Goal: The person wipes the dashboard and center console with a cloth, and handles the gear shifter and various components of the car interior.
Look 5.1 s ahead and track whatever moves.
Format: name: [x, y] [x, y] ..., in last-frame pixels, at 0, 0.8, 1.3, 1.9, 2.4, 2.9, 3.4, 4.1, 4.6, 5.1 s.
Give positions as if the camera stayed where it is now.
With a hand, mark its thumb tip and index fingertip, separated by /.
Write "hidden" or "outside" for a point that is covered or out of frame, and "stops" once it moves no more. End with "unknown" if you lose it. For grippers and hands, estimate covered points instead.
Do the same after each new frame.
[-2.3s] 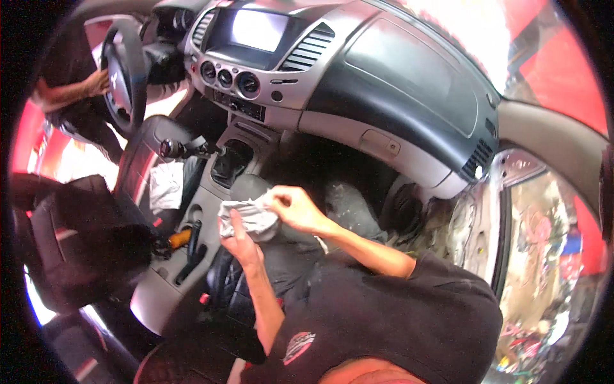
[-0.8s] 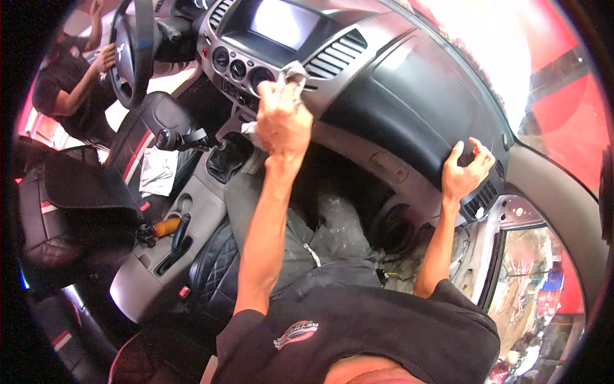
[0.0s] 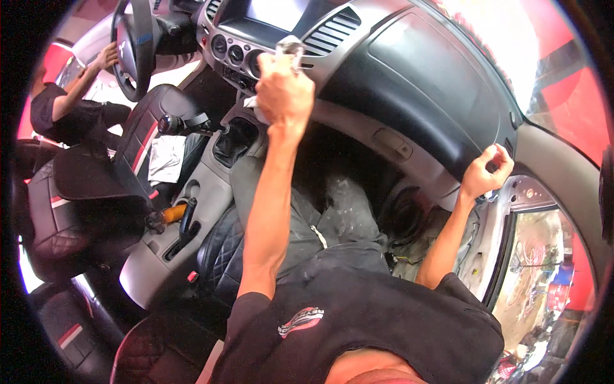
crumpled white-grey cleaning cloth: [288, 52] [271, 44] [303, 81] [267, 79] [234, 65] [242, 69] [233, 68] [224, 72] [231, 75] [206, 59]
left hand: [297, 68]/[293, 65] [278, 54]/[270, 55] [308, 89]/[304, 87] [270, 88]/[266, 75] [238, 70]/[237, 65] [244, 67]/[242, 71] [235, 71]/[233, 70] [234, 62]/[227, 62] [236, 65]/[230, 69] [218, 48]/[212, 51]
right hand: [493, 147]/[496, 147] [480, 142]/[483, 143] [484, 146]/[487, 148] [486, 145]/[489, 147] [488, 148]/[490, 149] [486, 146]/[489, 148] stops

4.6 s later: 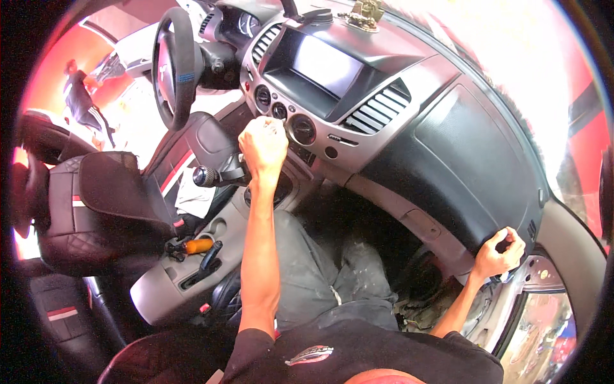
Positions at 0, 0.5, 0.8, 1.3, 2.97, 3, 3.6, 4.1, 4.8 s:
crumpled white-grey cleaning cloth: [272, 128] [248, 108] [276, 107] [279, 112] [300, 145] [309, 154] [290, 142] [284, 133] [263, 126]
left hand: [278, 118]/[272, 121] [261, 98]/[255, 100] [281, 107]/[278, 100] [280, 109]/[280, 105] [306, 138]/[304, 141] [313, 139]/[311, 143] [296, 132]/[290, 128] [290, 128]/[287, 129] [268, 118]/[264, 117]

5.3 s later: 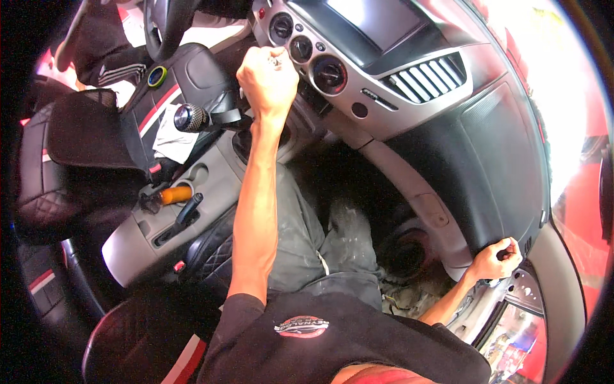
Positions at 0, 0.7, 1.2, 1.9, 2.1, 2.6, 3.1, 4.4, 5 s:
crumpled white-grey cleaning cloth: [277, 60] [303, 85] [280, 75] [278, 60] [291, 36] [339, 60] [338, 60] outside [266, 8]
left hand: [284, 51]/[278, 50] [305, 70]/[300, 78] [290, 63]/[287, 64] [291, 51]/[286, 46] [302, 27]/[297, 27] [342, 52]/[341, 49] [346, 54]/[345, 51] outside [278, 7]/[275, 4]

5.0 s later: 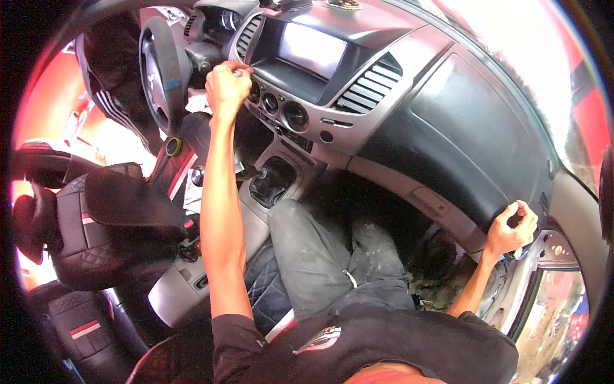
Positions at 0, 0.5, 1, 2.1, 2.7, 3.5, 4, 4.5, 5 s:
crumpled white-grey cleaning cloth: [239, 73] [231, 71] [236, 67] [243, 65] [344, 190] [327, 209] [298, 212] [275, 194] [282, 215]
left hand: [248, 70]/[245, 67] [239, 67]/[236, 65] [246, 68]/[240, 66] [251, 66]/[248, 62] [343, 178]/[349, 178] [241, 304]/[241, 305] [253, 309]/[249, 310] [242, 307]/[232, 311] [282, 271]/[254, 271]
right hand: [519, 202]/[520, 203] [517, 200]/[520, 201] [518, 201]/[520, 202] [520, 200]/[522, 201] [509, 186]/[511, 188] [323, 210]/[321, 201] [298, 201]/[296, 202] [279, 196]/[279, 189] [282, 214]/[283, 210]

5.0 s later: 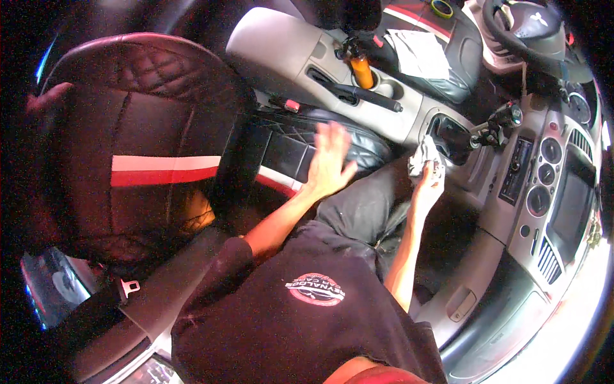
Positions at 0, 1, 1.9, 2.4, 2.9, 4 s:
crumpled white-grey cleaning cloth: [425, 159] [422, 154] [409, 168] [409, 171] [409, 171] [268, 117]
left hand: [354, 164]/[344, 132] [419, 159]/[422, 133] [354, 172]/[364, 152] [362, 188]/[375, 175] [350, 139]/[352, 124] [283, 118]/[265, 107]
right hand: [429, 161]/[428, 157] [424, 161]/[433, 151] [414, 171]/[417, 166] [413, 174]/[419, 170] [410, 177]/[418, 172] [358, 174]/[358, 163]

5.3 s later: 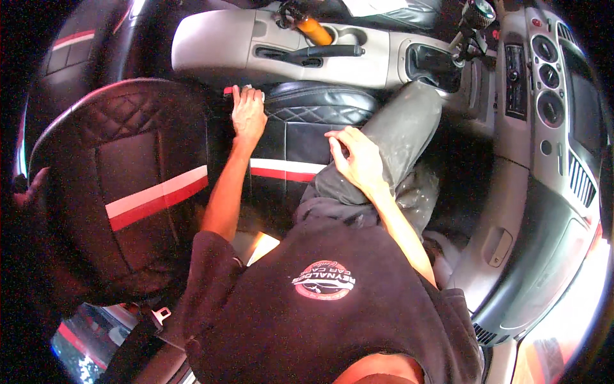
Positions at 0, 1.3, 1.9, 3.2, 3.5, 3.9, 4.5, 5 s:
crumpled white-grey cleaning cloth: [249, 94] [262, 100] [349, 108] [379, 112] [371, 116] stops
left hand: [258, 104]/[259, 94] [275, 111]/[269, 95] [342, 126]/[348, 105] [254, 95]/[250, 79] [147, 105]/[111, 120] [199, 48]/[177, 46] [204, 30]/[173, 39] [246, 30]/[209, 16]
right hand: [333, 141]/[332, 138] [338, 141]/[335, 137] [358, 127]/[359, 109] [380, 94]/[381, 81] [370, 101]/[373, 83] [372, 109]/[377, 90] [364, 121]/[369, 97] [365, 122]/[371, 94]

